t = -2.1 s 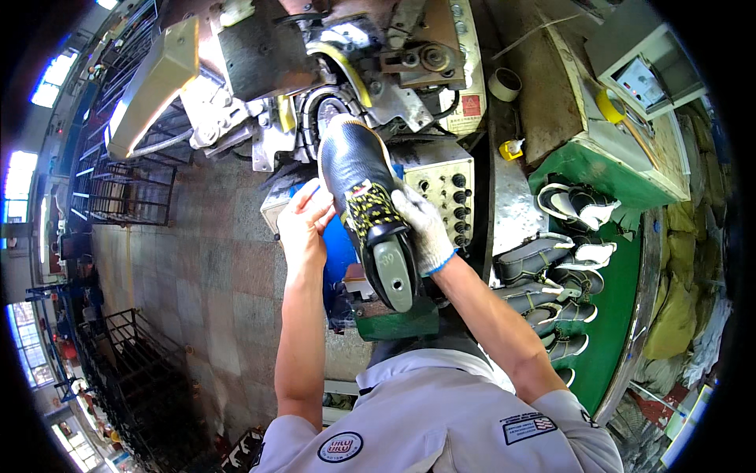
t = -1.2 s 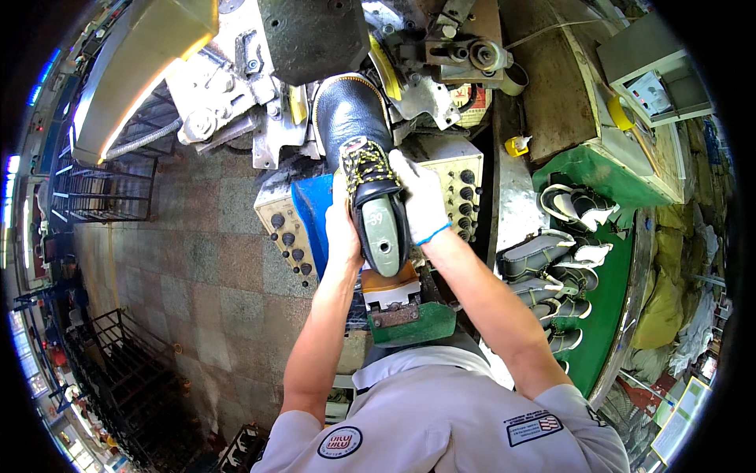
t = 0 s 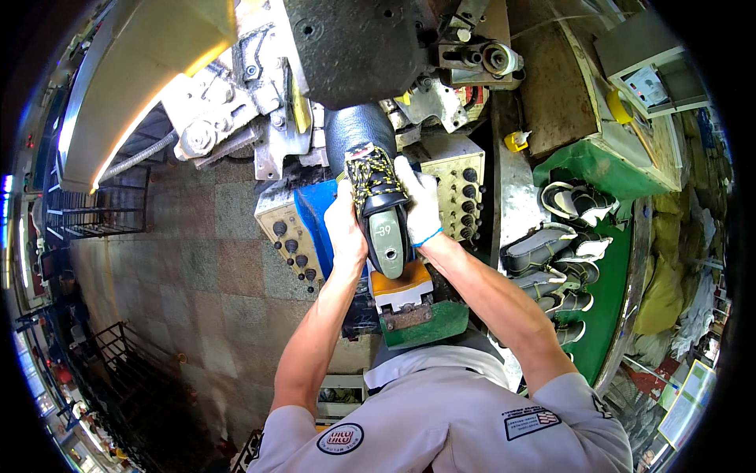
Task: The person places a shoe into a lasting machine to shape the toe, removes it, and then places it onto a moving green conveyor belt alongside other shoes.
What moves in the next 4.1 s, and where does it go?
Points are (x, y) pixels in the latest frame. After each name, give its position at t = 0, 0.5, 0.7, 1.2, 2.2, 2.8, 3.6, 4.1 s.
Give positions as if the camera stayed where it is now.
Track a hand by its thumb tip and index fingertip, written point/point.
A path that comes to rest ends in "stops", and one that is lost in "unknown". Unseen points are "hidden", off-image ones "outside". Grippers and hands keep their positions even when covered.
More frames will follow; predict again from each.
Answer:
black shoe with yellow laces: (371, 183) (379, 201) (379, 201) (379, 201) hidden hidden hidden hidden
black shoe with yellow laces: hidden hidden hidden (326, 324) (651, 378) (569, 418) (595, 423) hidden
black shoe with yellow laces: hidden hidden hidden hidden (536, 393) (536, 393) (545, 307) (410, 221)
left hand: (350, 188)/(366, 180) (346, 228)/(349, 218) (372, 273)/(381, 265) (366, 304)/(325, 287) (586, 317)/(576, 298) (538, 334)/(532, 327) (579, 282)/(569, 270) (352, 193)/(346, 181)
right hand: (402, 161)/(384, 177) (446, 180)/(430, 177) (512, 231)/(497, 218) (491, 281)/(489, 248) (592, 332)/(584, 299) (562, 397)/(564, 405) (570, 307)/(558, 300) (452, 208)/(430, 189)

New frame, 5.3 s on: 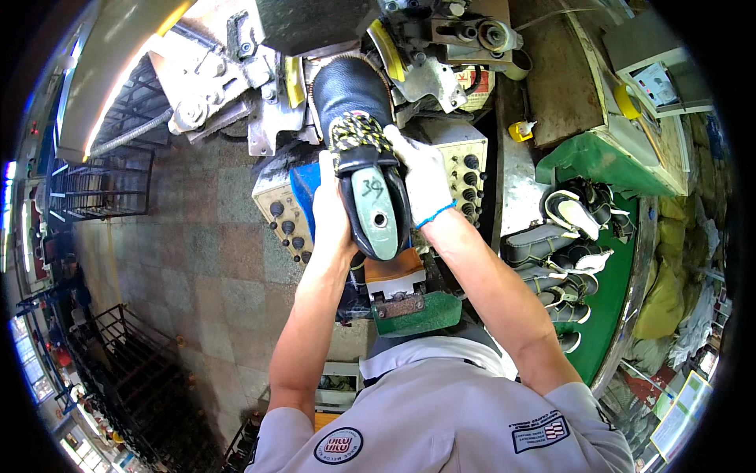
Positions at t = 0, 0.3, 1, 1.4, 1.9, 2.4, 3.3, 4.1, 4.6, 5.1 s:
black shoe with yellow laces: hidden hidden hidden hidden hidden hidden (304, 390) (622, 393) (572, 418) (565, 440)
black shoe with yellow laces: (541, 375) (541, 375) (541, 375) (541, 375) (541, 375) (541, 375) (541, 375) (541, 375) (541, 375) (565, 369)
left hand: (319, 159)/(359, 156) (325, 169)/(360, 164) (325, 164)/(364, 165) (325, 163)/(362, 162) (334, 165)/(361, 163) (335, 195)/(341, 191) (344, 317)/(283, 297) (594, 305)/(586, 313) (555, 342)/(547, 337) (553, 315)/(547, 310)
right hand: (391, 134)/(379, 144) (387, 145)/(376, 151) (395, 141)/(382, 144) (387, 139)/(380, 138) (388, 141)/(377, 147) (422, 149)/(409, 151) (414, 337)/(422, 267) (590, 332)/(584, 313) (546, 397)/(547, 407) (560, 376)/(557, 363)

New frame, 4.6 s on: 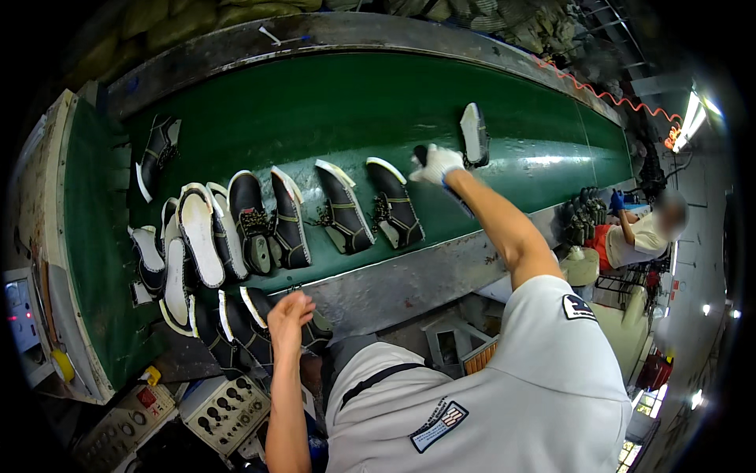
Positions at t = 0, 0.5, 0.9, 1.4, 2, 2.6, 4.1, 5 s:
black shoe with yellow laces: (439, 177) (476, 207) stops
black shoe with yellow laces: hidden hidden hidden hidden hidden hidden outside (406, 166)
black shoe with yellow laces: (395, 203) (344, 232) (237, 472) outside outside outside outside hidden
left hand: (302, 297)/(303, 294) (261, 366)/(263, 357) outside/(227, 471) outside outside outside outside outside
right hand: (414, 181)/(433, 160) (358, 238)/(343, 231) (227, 450)/(231, 444) outside outside outside outside (361, 186)/(389, 155)

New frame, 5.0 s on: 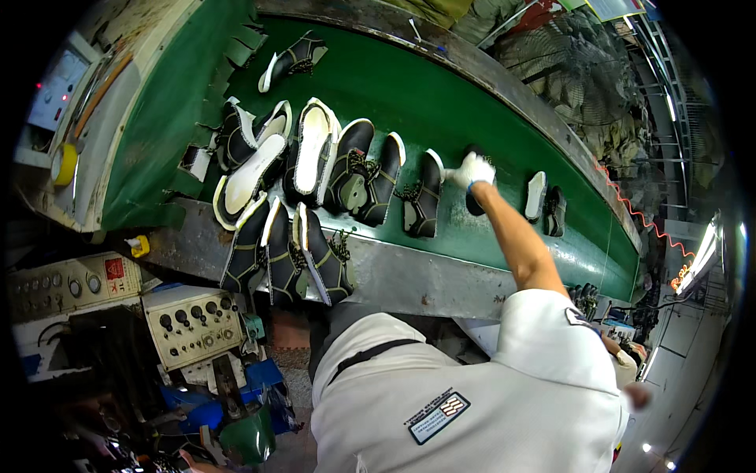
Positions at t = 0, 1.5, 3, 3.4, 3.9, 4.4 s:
black shoe with yellow laces: (423, 195) (167, 464) (167, 459) (168, 463) (178, 469) (178, 469)
left hand: (184, 452)/(185, 455) (178, 459)/(170, 456) (179, 446)/(173, 428) (179, 444)/(174, 425) (262, 383)/(249, 389) outside
right hand: (439, 177)/(467, 166) (154, 443)/(152, 433) (160, 428)/(163, 421) (157, 429)/(166, 424) (186, 381)/(183, 354) outside/(205, 461)

